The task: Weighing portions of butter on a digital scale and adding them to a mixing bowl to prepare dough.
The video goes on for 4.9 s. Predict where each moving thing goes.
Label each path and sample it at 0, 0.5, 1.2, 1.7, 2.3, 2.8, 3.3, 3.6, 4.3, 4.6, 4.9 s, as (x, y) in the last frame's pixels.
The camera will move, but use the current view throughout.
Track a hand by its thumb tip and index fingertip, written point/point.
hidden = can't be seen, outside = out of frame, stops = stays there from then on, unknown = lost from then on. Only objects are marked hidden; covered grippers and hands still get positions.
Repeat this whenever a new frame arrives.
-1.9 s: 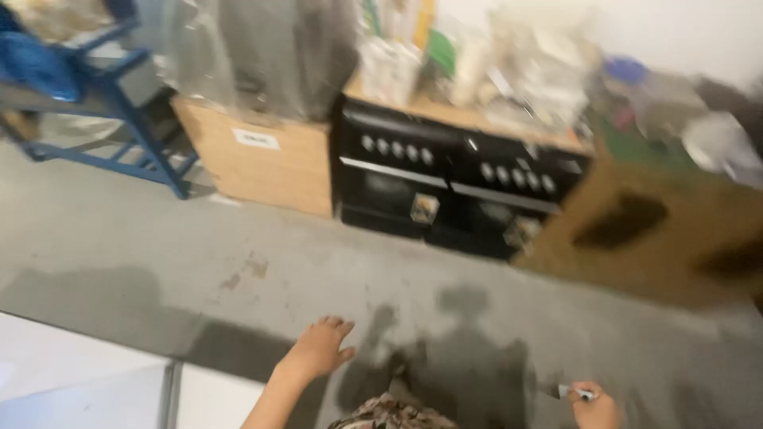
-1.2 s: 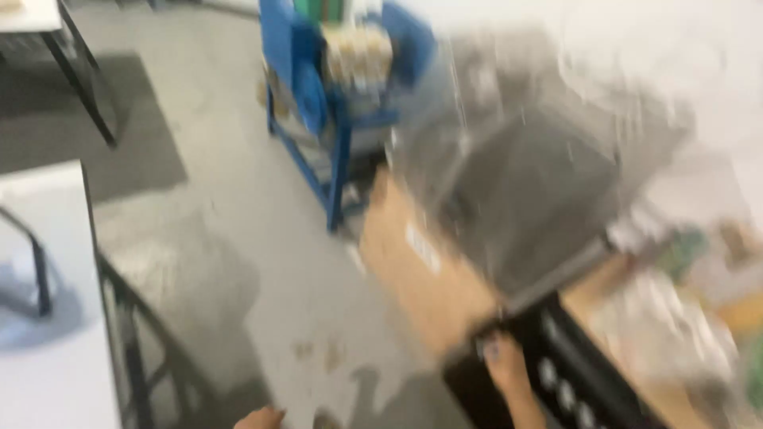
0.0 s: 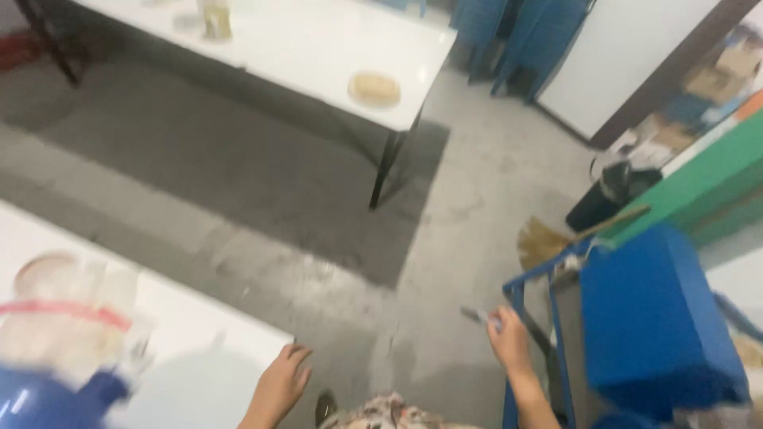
small knife with pale handle: (482, 317) (421, 196) (259, 110) (175, 87) (1, 21) outside outside outside outside outside outside
left hand: (309, 371)/(310, 351) (305, 238)/(299, 229) (216, 204)/(207, 200) (100, 145)/(88, 145) outside outside outside outside outside outside outside
right hand: (487, 317)/(491, 311) (427, 195)/(428, 196) (268, 117)/(264, 119) (179, 88)/(175, 93) (10, 23)/(14, 30) outside outside outside outside outside outside

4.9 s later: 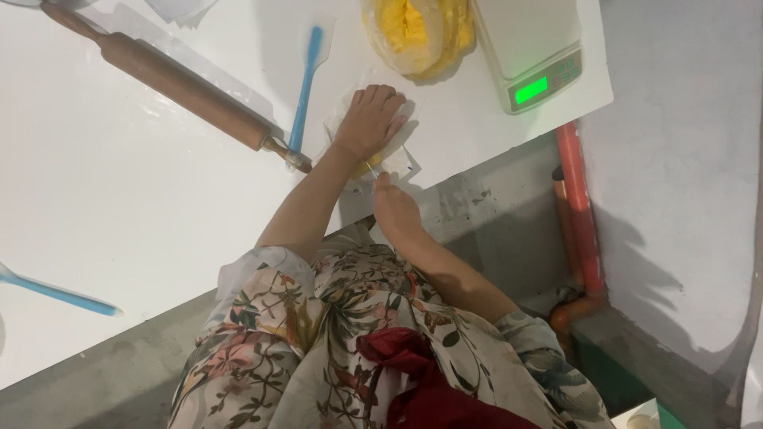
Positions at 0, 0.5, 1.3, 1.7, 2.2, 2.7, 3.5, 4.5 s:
small knife with pale handle: (373, 173) (374, 170) (373, 173) (373, 172) (375, 173) (373, 171) (375, 158) (420, 139)
butter block in open wrapper: (372, 158) (365, 164) (367, 164) (367, 165) (368, 164) (370, 163) (358, 155) (356, 153)
left hand: (403, 122)/(402, 101) (401, 123)/(400, 103) (401, 123)/(394, 103) (400, 120)/(394, 101) (398, 118)/(392, 97) (397, 116)/(392, 94) (350, 191)/(331, 136) (358, 197)/(328, 140)
right hand: (374, 186)/(385, 186) (374, 182)/(383, 182) (374, 181)/(383, 180) (376, 182)/(382, 182) (379, 184)/(383, 182) (383, 188)/(383, 181) (384, 174)/(392, 180) (429, 161)/(433, 137)

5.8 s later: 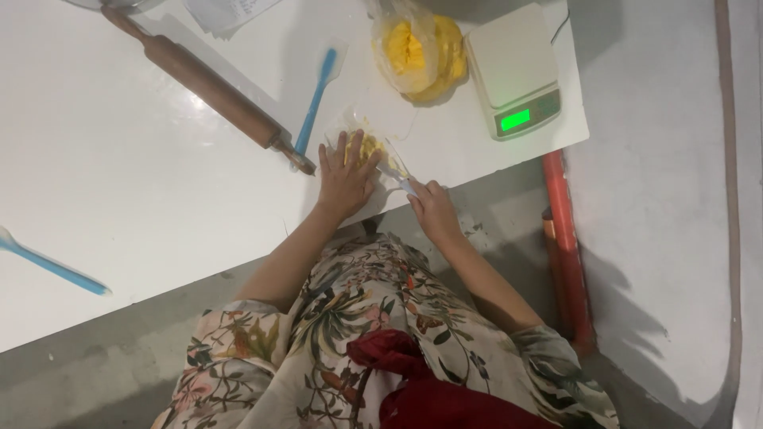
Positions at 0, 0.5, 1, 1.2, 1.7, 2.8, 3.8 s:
small knife with pale handle: (403, 182) (400, 180) (372, 177) (372, 179) (372, 176) (370, 180) (380, 171)
butter block in open wrapper: (365, 153) (364, 164) (355, 165) stops
left hand: (370, 182)/(378, 152) (359, 153)/(363, 147) (339, 147)/(338, 134) (348, 149)/(336, 141) (348, 148)/(329, 142) (345, 146)/(331, 146) (341, 151)/(332, 144)
right hand: (410, 198)/(412, 181) (407, 198)/(409, 192) (380, 194)/(385, 194) (378, 198)/(385, 203) (378, 197)/(383, 204) (379, 195)/(384, 198) (387, 183)/(392, 189)

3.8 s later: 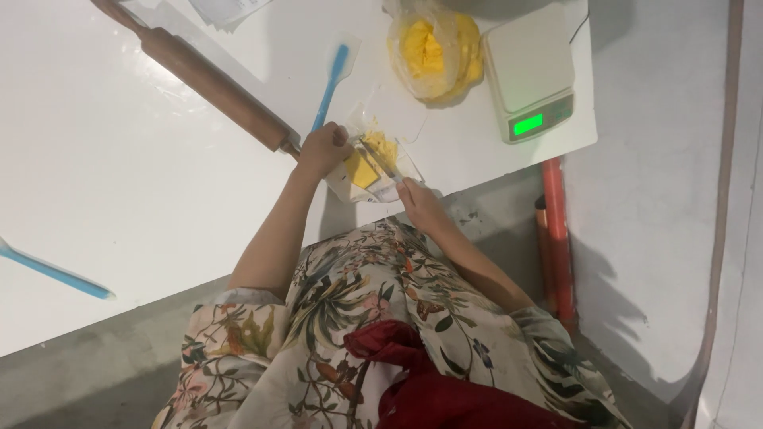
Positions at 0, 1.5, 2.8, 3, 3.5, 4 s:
small knife with pale handle: (391, 172) (546, 123) (580, 96) (558, 128) (432, 170) (427, 177)
left hand: (351, 151)/(342, 142) (524, 104)/(525, 96) (558, 76)/(533, 52) (538, 99)/(523, 79) (376, 170)/(363, 174) (361, 167)/(352, 163)
right hand: (399, 185)/(403, 190) (537, 137)/(546, 120) (571, 114)/(575, 98) (548, 139)/(553, 122) (448, 165)/(440, 157) (441, 173)/(430, 162)

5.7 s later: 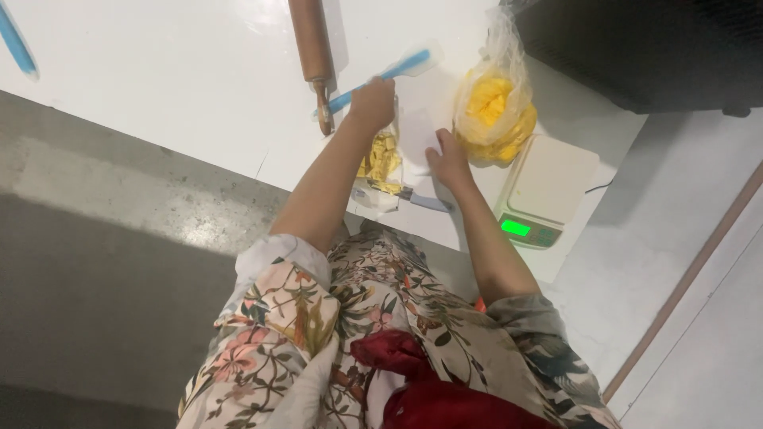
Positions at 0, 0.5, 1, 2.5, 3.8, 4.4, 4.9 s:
butter block in open wrapper: (368, 161) (360, 162) (360, 162) (348, 156) (348, 159) (359, 162) (361, 166)
small white card: (416, 133) (401, 129) (397, 134) (385, 141) (423, 159) (540, 194) (542, 189)
portion of butter shavings: (385, 156) (385, 156) (385, 156) (373, 146) (411, 160) (537, 190) (540, 185)
left hand: (388, 99)/(387, 91) (390, 114)/(393, 110) (390, 109)/(392, 105) (329, 181)/(311, 160) (342, 184)/(328, 151) (402, 196)/(402, 164) (411, 199)/(416, 170)
right hand: (428, 150)/(435, 141) (421, 133)/(413, 121) (409, 138)/(410, 129) (398, 144)/(402, 137) (443, 169)/(442, 161) (554, 211)/(557, 204) (555, 208)/(556, 200)

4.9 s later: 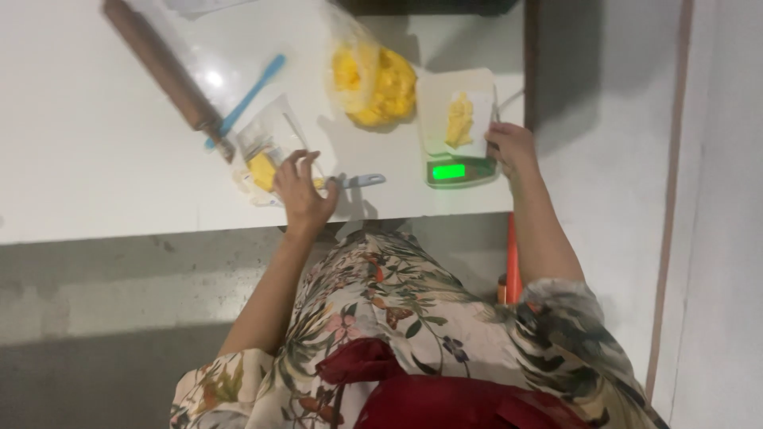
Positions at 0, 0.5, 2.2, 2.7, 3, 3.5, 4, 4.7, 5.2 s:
small white card: (469, 124) (374, 153) hidden hidden hidden hidden (294, 148) stops
portion of butter shavings: (459, 120) (364, 155) hidden hidden hidden hidden (288, 153) stops
empty stainless steel bowl: hidden hidden outside outside outside (195, 92) (469, 113) (466, 99) (466, 99)
left hand: (328, 181)/(314, 153) (278, 220)/(261, 200) (38, 296)/(14, 294) unknown
right hand: (488, 134)/(488, 127) (396, 151)/(393, 145) outside outside outside (300, 125)/(305, 142) (476, 170)/(465, 173) (499, 199)/(499, 184) (487, 190)/(490, 178)

